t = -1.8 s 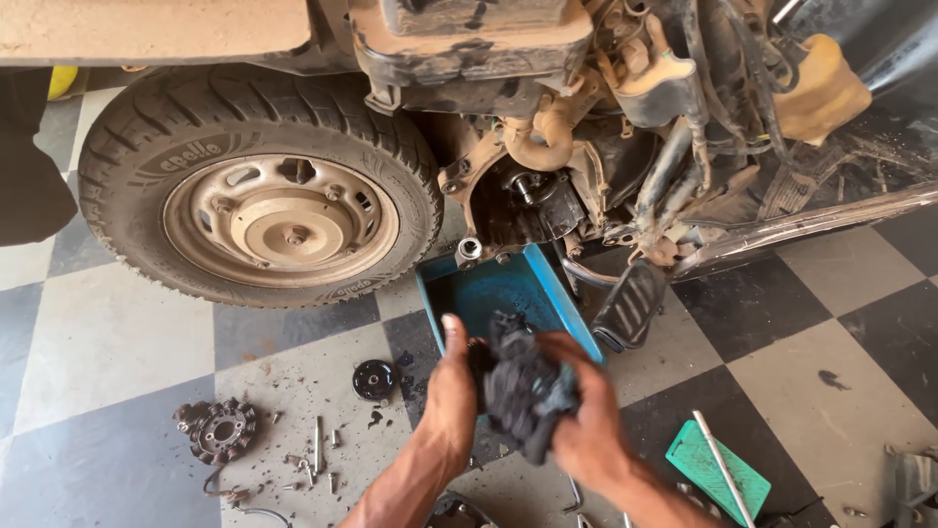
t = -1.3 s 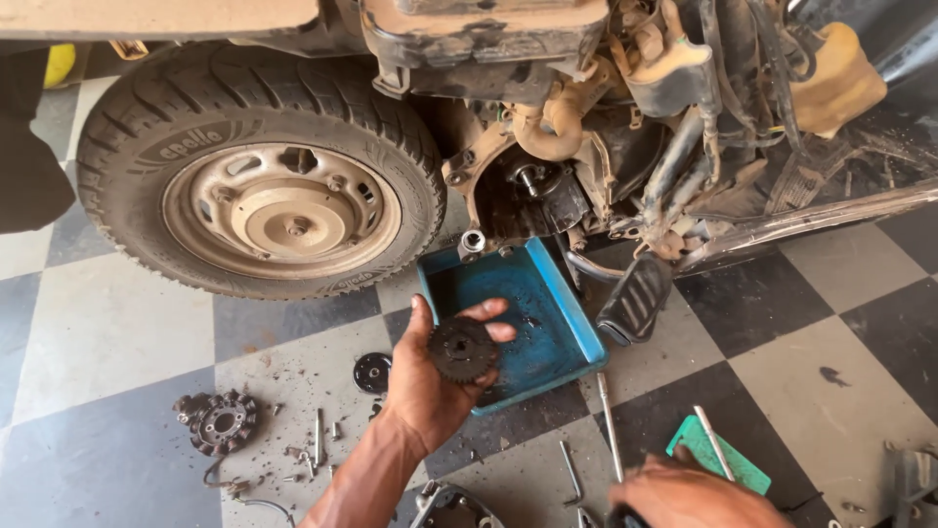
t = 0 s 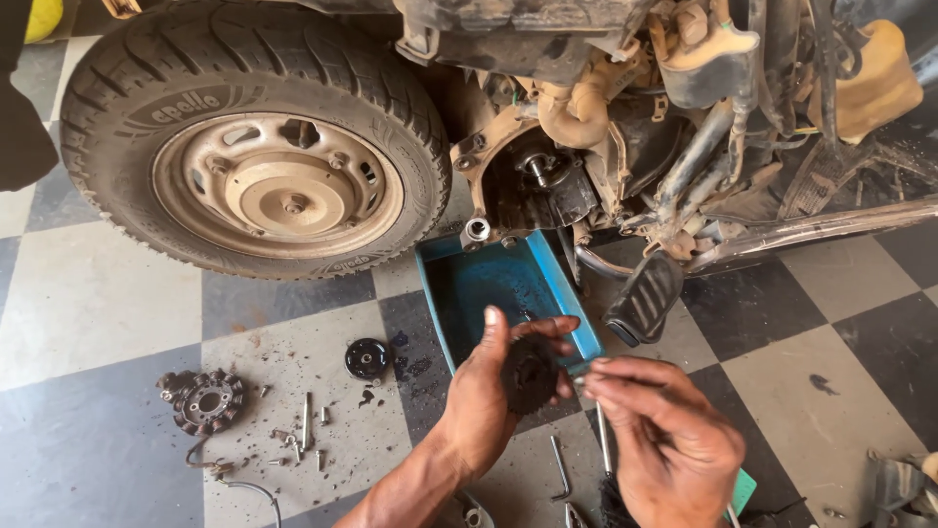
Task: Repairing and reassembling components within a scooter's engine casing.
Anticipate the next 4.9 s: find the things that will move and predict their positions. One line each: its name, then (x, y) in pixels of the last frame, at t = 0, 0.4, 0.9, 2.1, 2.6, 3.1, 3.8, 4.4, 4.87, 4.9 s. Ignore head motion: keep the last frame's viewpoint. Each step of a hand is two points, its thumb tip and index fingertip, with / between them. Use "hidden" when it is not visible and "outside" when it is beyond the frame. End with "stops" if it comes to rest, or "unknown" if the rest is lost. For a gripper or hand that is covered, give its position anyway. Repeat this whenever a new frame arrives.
black toothed gear: (529, 374) (534, 390) (535, 391) (413, 365) (403, 372) hidden hidden hidden hidden hidden
small metal shaft pin: (579, 380) hidden hidden (527, 237) hidden hidden hidden hidden (543, 224) (542, 232)
left hand: (478, 307)/(573, 323) (483, 318)/(575, 358) (497, 322)/(563, 348) (394, 310)/(430, 334) (385, 325)/(407, 342) (402, 332)/(411, 350) (408, 343)/(410, 356) (402, 369)/(404, 376) (396, 369)/(393, 359) (404, 359)/(400, 351)
right hand: (598, 390)/(599, 378) (558, 402)/(584, 400) (555, 404)/(576, 380) (538, 247)/(539, 240) (550, 180)/(563, 170) (538, 164)/(545, 159) (533, 182)/(544, 175) (530, 169)/(535, 165) (553, 230)/(556, 225) (551, 236)/(555, 230)

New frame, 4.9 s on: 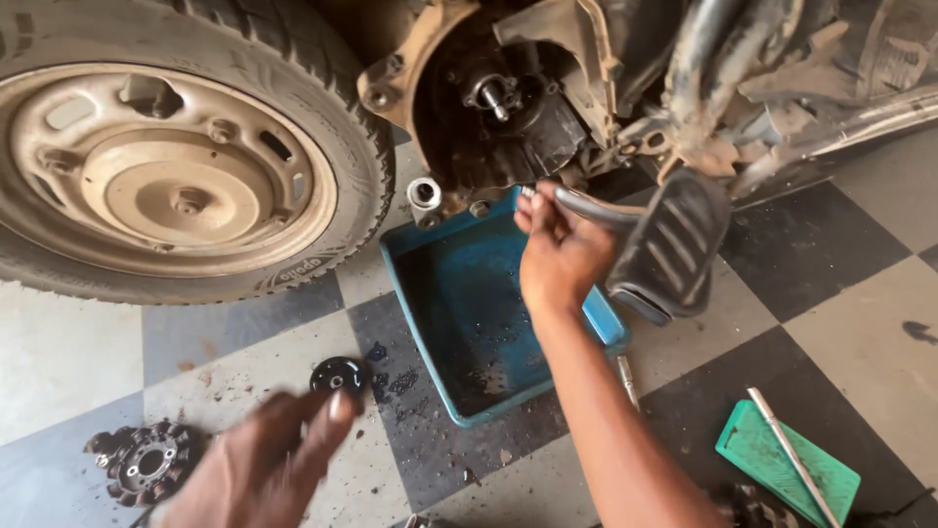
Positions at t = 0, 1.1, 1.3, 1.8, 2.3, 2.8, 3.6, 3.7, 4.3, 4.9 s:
black toothed gear: hidden hidden hidden hidden (382, 143) (387, 160) (384, 164) (386, 162) (384, 171) (386, 172)
small metal shaft pin: (528, 192) (511, 225) (509, 220) (511, 154) hidden hidden hidden hidden hidden hidden
left hand: (340, 414)/(345, 396) (389, 178)/(366, 149) (391, 169)/(357, 140) (428, 160)/(369, 144) (408, 151)/(384, 92) (412, 164)/(393, 94) (415, 171)/(397, 106) stops
right hand: (541, 196)/(545, 186) (515, 230)/(518, 225) (515, 224)/(519, 218) (515, 168)/(523, 157) (509, 168)/(514, 138) (505, 156)/(523, 141) (501, 168)/(513, 161) (502, 166)/(511, 161) (507, 156)/(509, 152) (512, 154)/(519, 153)

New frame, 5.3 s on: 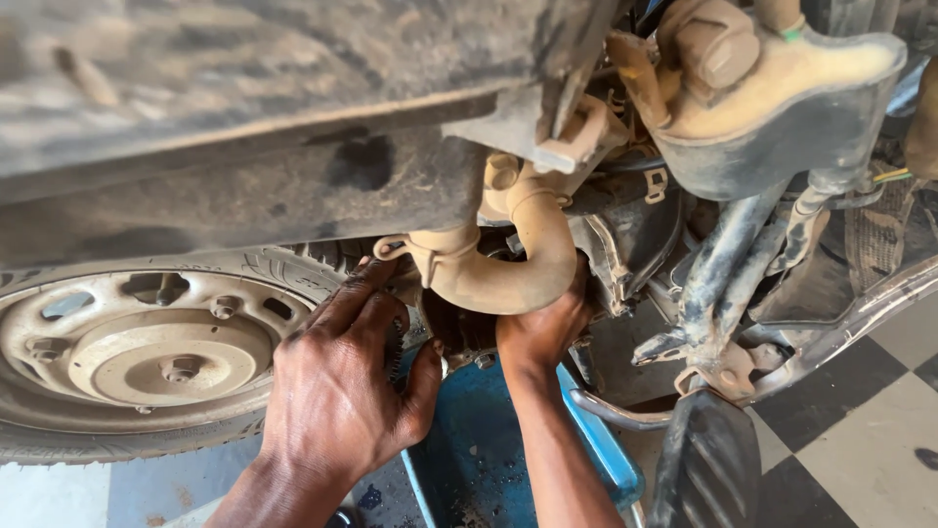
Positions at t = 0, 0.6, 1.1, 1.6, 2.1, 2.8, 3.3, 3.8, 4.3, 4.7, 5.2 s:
black toothed gear: (394, 352) (390, 353) (388, 360) (393, 363) (391, 358) (392, 359) (390, 363) (394, 362) (407, 442) (421, 525) outside
left hand: (426, 350)/(398, 293) (419, 356)/(395, 302) (418, 356)/(394, 304) (424, 357)/(398, 311) (421, 361)/(398, 311) (415, 358)/(401, 310) (416, 358)/(399, 308) (417, 362)/(399, 310) (408, 381)/(410, 307) (350, 442)/(466, 435) outside
right hand: (511, 269)/(545, 248) (519, 282)/(530, 273) (511, 270)/(531, 267) (523, 271)/(533, 273) (516, 281)/(522, 283) (515, 278)/(526, 277) (512, 276)/(528, 272) (528, 288)/(524, 292) (524, 307)/(536, 301) outside/(571, 521) outside

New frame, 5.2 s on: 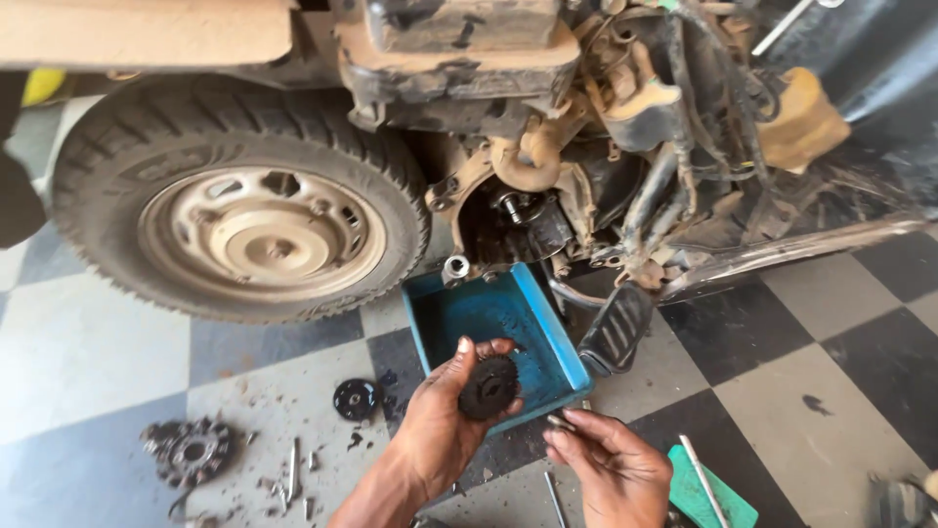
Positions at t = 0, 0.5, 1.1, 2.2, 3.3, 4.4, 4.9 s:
black toothed gear: (488, 387) (518, 404) hidden (488, 401) (485, 362) (483, 321) (476, 320)
small metal shaft pin: (558, 422) (529, 421) hidden hidden hidden hidden hidden
needle-nose pliers: hidden hidden hidden (598, 506) hidden (531, 305) (519, 243)
left hand: (459, 342)/(510, 354) (502, 376)/(528, 370) (514, 384)/(521, 369) (499, 408)/(501, 386) (494, 372)/(487, 362) (493, 332)/(490, 321) (485, 329)/(482, 317)
right hand: (556, 437)/(564, 415) (541, 435)/(543, 415) (524, 428)/(526, 413) (504, 434)/(496, 423) (517, 510)/(514, 497) (531, 302)/(529, 298) (516, 243)/(521, 241)

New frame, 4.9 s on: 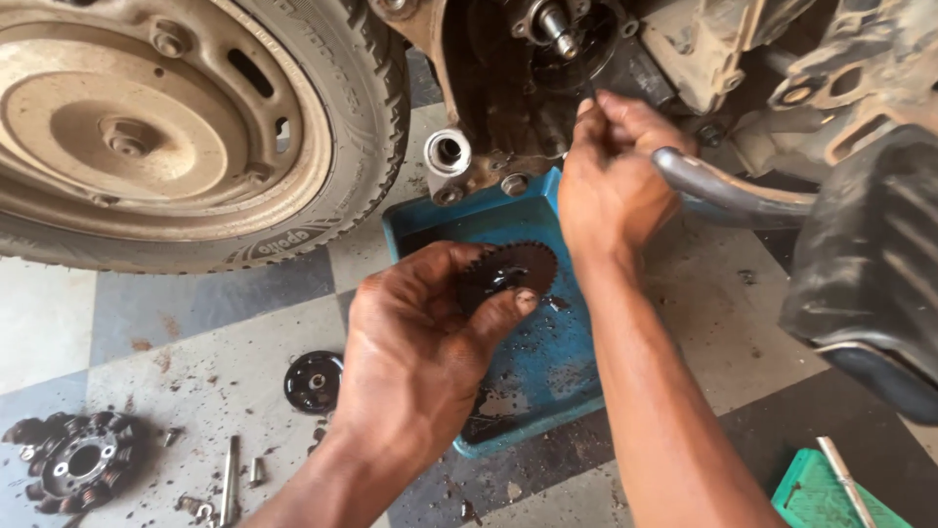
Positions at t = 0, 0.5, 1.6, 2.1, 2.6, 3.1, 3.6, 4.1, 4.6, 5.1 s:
black toothed gear: (509, 279) (496, 277) (499, 278) (504, 277) (500, 269) (544, 290) (587, 352) (595, 375) (617, 368) (598, 344)
needle-nose pliers: (596, 106) (591, 85) hidden hidden (613, 406) hidden hidden hidden hidden hidden
left hand: (532, 302)/(524, 272) (524, 299)/(512, 275) (524, 296)/(515, 269) (526, 297)/(512, 282) (522, 295)/(501, 259) (568, 321)/(544, 281) (602, 366)/(604, 339) (575, 362)/(594, 364) (597, 378)/(619, 338) (576, 347)/(585, 311)
right hand: (589, 108)/(600, 102) (589, 95)/(592, 83) (579, 82)/(568, 82) (603, 127)/(601, 138) (623, 421)/(619, 418) (594, 491)/(610, 467) (594, 383)/(622, 367) (624, 379)/(652, 357) (609, 391)/(612, 359) (612, 366)/(615, 348)

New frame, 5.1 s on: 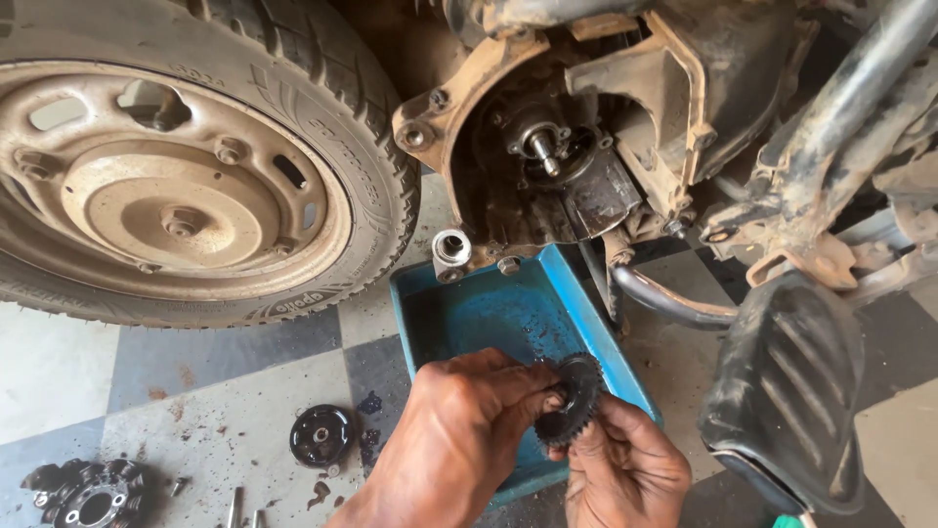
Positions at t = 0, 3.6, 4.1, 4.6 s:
right hand: (583, 416)/(587, 399) (555, 202)/(569, 171) (542, 204)/(563, 167) (537, 212)/(566, 185)

